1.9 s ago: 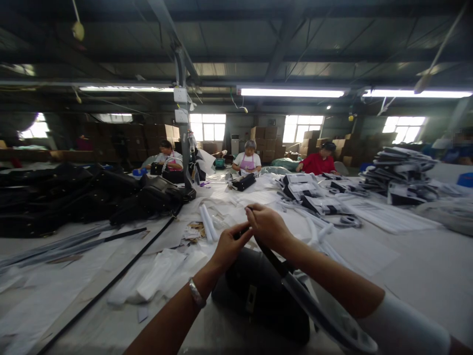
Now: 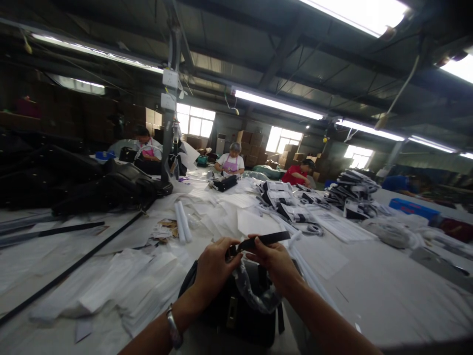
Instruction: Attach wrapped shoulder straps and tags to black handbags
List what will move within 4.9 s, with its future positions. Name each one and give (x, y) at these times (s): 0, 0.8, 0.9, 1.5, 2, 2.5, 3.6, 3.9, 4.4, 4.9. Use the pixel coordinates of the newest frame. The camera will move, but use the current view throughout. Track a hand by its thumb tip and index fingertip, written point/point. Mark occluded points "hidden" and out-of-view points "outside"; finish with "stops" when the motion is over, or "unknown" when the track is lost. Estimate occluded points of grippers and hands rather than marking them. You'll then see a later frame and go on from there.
plastic-wrapped black shoulder strap: (260, 304) (262, 303) (262, 303) (261, 306) (259, 308) (257, 298) (260, 311) (262, 320) stops
left hand: (240, 253)/(241, 243) (242, 256)/(242, 247) (243, 257)/(243, 247) (239, 248)/(244, 243) (244, 261)/(248, 255) (239, 267)/(239, 252) (243, 258)/(239, 248) (239, 268)/(240, 249) (223, 252)/(224, 235) (231, 263)/(229, 244)
right hand: (255, 238)/(249, 237) (264, 238)/(256, 238) (264, 239)/(255, 238) (262, 240)/(252, 240) (266, 238)/(263, 238) (267, 236)/(270, 236) (244, 256)/(240, 255) (247, 226)/(242, 220) (272, 180)/(257, 187) (238, 244)/(253, 259)

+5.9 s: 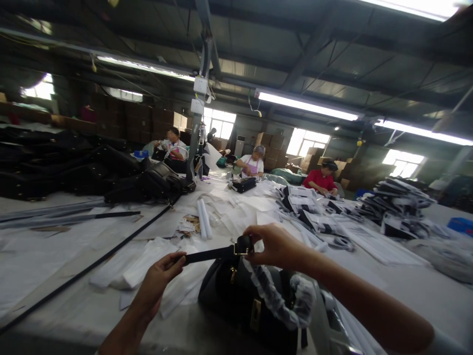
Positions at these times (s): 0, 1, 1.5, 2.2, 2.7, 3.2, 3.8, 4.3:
black handbag: (250, 301) (250, 301) (249, 311) (255, 306) (248, 310) (241, 313) (235, 319) (237, 320)
plastic-wrapped black shoulder strap: (288, 316) (304, 315) (300, 348) (299, 342) (299, 342) (292, 345) (287, 354) outside
left hand: (188, 258)/(186, 255) (221, 211)/(217, 205) (240, 282)/(245, 264) (243, 273)/(242, 262) (245, 275)/(244, 265) (244, 277)/(240, 266) (243, 285)/(242, 270) (244, 289)/(241, 275)
right hand: (251, 258)/(244, 245) (240, 230)/(228, 215) (271, 220)/(269, 229) (260, 263)/(260, 275) (250, 270)/(239, 258) (249, 262)/(250, 267) (249, 272)/(246, 271) (247, 276)/(245, 277)

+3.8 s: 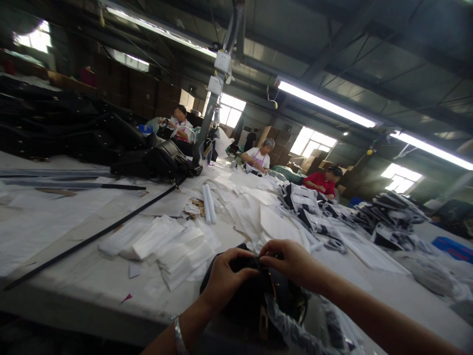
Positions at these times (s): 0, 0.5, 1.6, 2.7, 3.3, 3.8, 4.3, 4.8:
black handbag: (253, 301) (253, 301) (250, 296) (253, 282) (255, 275) (253, 278) (258, 287) (254, 278)
plastic-wrapped black shoulder strap: (299, 337) (297, 341) (293, 340) (292, 317) (310, 287) (316, 286) (311, 330) (296, 314)
left hand: (256, 271)/(254, 258) (255, 274)/(254, 262) (257, 279)/(254, 265) (256, 279)/(255, 266) (247, 265)/(250, 253) (250, 255)/(243, 266) (202, 253)/(193, 267) (182, 247)/(176, 259)
right hand: (264, 260)/(259, 259) (261, 263)/(257, 264) (261, 269)/(256, 267) (266, 272)/(263, 268) (251, 271)/(252, 254) (247, 259)/(245, 259) (252, 271)/(250, 256) (255, 269)/(246, 246)

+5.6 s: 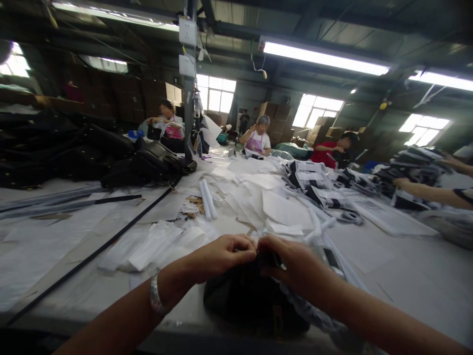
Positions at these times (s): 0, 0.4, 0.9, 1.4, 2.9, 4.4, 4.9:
black handbag: (253, 294) (258, 298) (257, 308) (242, 310) (244, 315) (247, 309) (281, 346)
plastic-wrapped black shoulder strap: (318, 318) (324, 326) (260, 266) (314, 331) (310, 337) (338, 337) outside
left hand: (259, 255)/(255, 266) (243, 274)/(246, 245) (220, 275)/(220, 273) (219, 289)/(224, 279) (229, 290)/(232, 287) (226, 275)/(230, 267) (304, 285)/(294, 293)
right hand: (267, 272)/(261, 257) (271, 283)/(257, 245) (278, 284)/(257, 256) (231, 276)/(249, 288) (233, 291)/(243, 291) (265, 274)/(262, 280) (316, 296)/(299, 263)

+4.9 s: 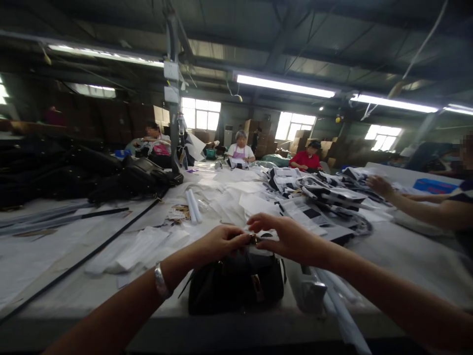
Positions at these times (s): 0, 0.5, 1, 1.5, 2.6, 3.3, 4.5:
black handbag: (236, 281) (236, 292) (233, 298) (232, 294) (241, 289) (241, 284) (235, 262)
plastic-wrapped black shoulder strap: (307, 271) (286, 225) (281, 218) (280, 218) (266, 213) (260, 220) (243, 200)
left hand: (253, 240)/(251, 252) (242, 241)/(244, 246) (246, 242)/(242, 246) (248, 241)/(245, 244) (210, 230)/(223, 224) (210, 238)/(216, 237) (216, 233)/(219, 227)
right hand: (260, 245)/(249, 226) (256, 236)/(239, 238) (262, 224)/(244, 221) (252, 230)/(240, 222) (216, 242)/(214, 231) (272, 214)/(267, 205) (264, 206)/(254, 222)

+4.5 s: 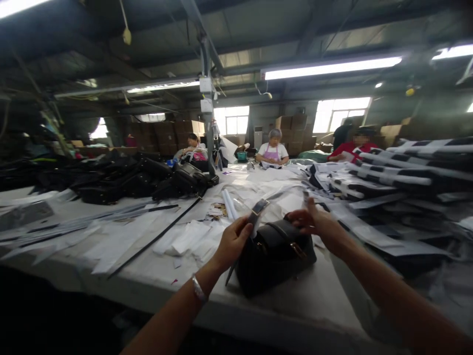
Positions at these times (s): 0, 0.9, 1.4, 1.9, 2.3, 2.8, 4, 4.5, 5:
black handbag: (275, 256) (277, 249) (279, 248) (276, 249) (277, 249) (276, 251) (278, 246) (279, 246) (284, 260)
plastic-wrapped black shoulder strap: (279, 193) (288, 192) (289, 191) (288, 192) (292, 194) (291, 194) (281, 190) (294, 193) (289, 201)
small clear plastic sleeve: hidden (188, 234) (192, 237) (196, 304) (191, 317) (181, 337) (227, 266) (234, 267) (245, 285)
left hand: (253, 225)/(255, 220) (199, 231)/(195, 229) (195, 220)/(195, 221) (209, 278)/(212, 282) (209, 277)/(208, 282) (201, 300)/(198, 302) (241, 239)/(242, 243) (241, 255)/(238, 260) (247, 277)/(244, 279)
right hand: (305, 199)/(294, 217) (221, 264)/(216, 271) (222, 266)/(216, 270) (221, 270)/(216, 270) (223, 272)/(219, 272) (224, 266)/(220, 264) (239, 249)/(235, 253) (242, 254)/(238, 264) (255, 273)/(250, 292)

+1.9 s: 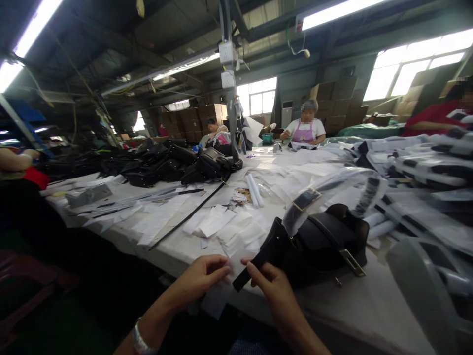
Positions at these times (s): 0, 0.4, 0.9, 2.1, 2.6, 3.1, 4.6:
black handbag: (316, 248) (317, 250) (316, 251) (318, 245) (320, 246) (329, 264) (333, 263)
plastic-wrapped black shoulder strap: (338, 177) (345, 181) (343, 180) (326, 175) (347, 179) (340, 190) (340, 190)
small clear plastic sleeve: (222, 291) (217, 304) (207, 320) (253, 257) (262, 261) (275, 283) (279, 289)
left hand: (234, 268)/(238, 271) (234, 267)/(233, 271) (227, 289)/(224, 289) (269, 231)/(271, 235) (269, 250)/(266, 253) (277, 276)/(273, 276) (291, 294)/(280, 287)
right hand: (247, 263)/(242, 260) (250, 266)/(245, 263) (250, 258)/(245, 253) (267, 242)/(262, 244) (271, 249)/(266, 258) (288, 274)/(280, 292) (289, 281)/(288, 313)

